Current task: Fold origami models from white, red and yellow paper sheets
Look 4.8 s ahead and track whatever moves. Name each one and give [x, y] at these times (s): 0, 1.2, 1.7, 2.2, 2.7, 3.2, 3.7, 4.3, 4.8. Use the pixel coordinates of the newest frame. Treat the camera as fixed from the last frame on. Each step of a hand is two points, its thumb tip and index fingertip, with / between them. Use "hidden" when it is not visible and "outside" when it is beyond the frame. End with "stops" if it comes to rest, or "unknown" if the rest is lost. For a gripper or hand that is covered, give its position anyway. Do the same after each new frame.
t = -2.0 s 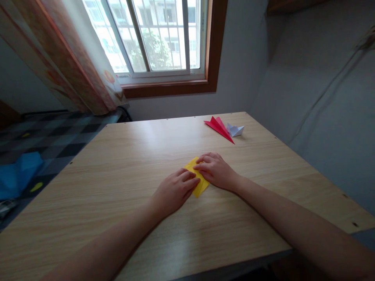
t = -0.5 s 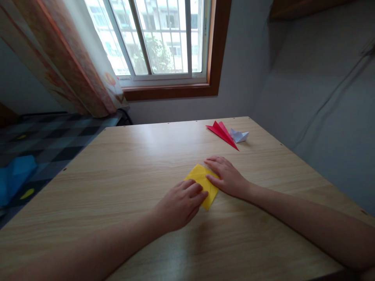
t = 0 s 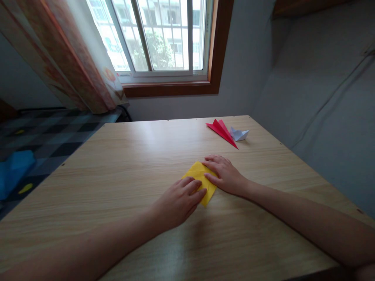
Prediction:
yellow origami paper: [202, 181] [204, 183] [204, 184] [203, 185] [203, 185] [204, 186] [206, 187] [202, 183] [201, 182]
left hand: [199, 202]/[206, 195] [198, 200]/[206, 191] [199, 200]/[206, 191] [199, 204]/[207, 194] [199, 203]/[202, 198] [198, 200]/[202, 196] [199, 198]/[205, 185] [196, 193]/[198, 181] [196, 193]/[199, 180]
right hand: [206, 174]/[201, 164] [209, 171]/[204, 168] [211, 171]/[207, 169] [211, 172]/[201, 176] [210, 174]/[202, 178] [211, 175]/[201, 178] [211, 177]/[201, 179] [211, 173]/[202, 169] [209, 175]/[203, 174]

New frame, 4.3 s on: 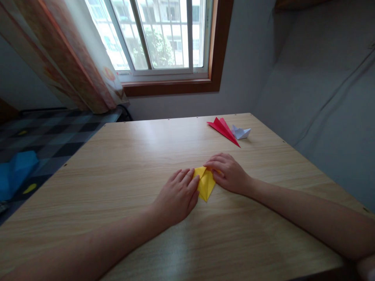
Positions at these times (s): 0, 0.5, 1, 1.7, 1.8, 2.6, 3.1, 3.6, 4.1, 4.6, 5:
left hand: [198, 192]/[200, 180] [198, 192]/[201, 179] [198, 191]/[201, 181] [198, 191]/[200, 182] [198, 191]/[200, 182] [198, 191]/[200, 181] [198, 191]/[198, 179] [194, 193]/[196, 189] [195, 194]/[196, 192] [199, 191]/[197, 193] [197, 182]/[196, 184]
right hand: [213, 171]/[204, 168] [211, 174]/[204, 173] [210, 176]/[200, 170] [209, 175]/[203, 172] [209, 176]/[204, 172] [210, 175]/[204, 173] [211, 175]/[206, 174] [212, 174]/[209, 176] [216, 172]/[205, 173] [210, 171]/[204, 164] [208, 171]/[204, 163]

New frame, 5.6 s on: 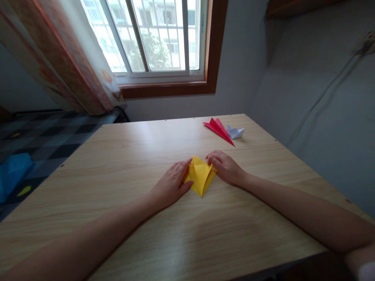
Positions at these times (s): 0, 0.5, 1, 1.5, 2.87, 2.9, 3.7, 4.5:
left hand: [190, 181]/[193, 161] [186, 178]/[188, 176] [187, 182]/[188, 181] [187, 181]/[185, 183] [188, 177]/[186, 174] [188, 177]/[187, 174] [183, 174]/[190, 170] [184, 169]/[184, 176]
right hand: [208, 157]/[209, 167] [209, 168]/[204, 167] [210, 167]/[205, 165] [210, 168]/[205, 166] [211, 166]/[206, 166] [211, 166]/[206, 166] [208, 165]/[209, 170] [207, 169]/[204, 169]

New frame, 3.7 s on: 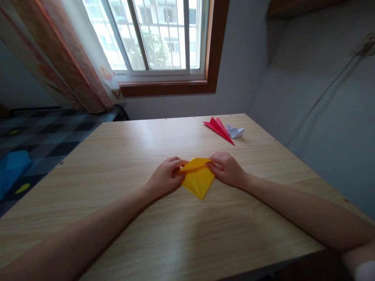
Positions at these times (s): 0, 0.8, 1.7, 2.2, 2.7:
left hand: [183, 173]/[190, 169] [184, 168]/[184, 174] [184, 166]/[190, 160] [188, 172]/[195, 166] [191, 176]/[194, 171]

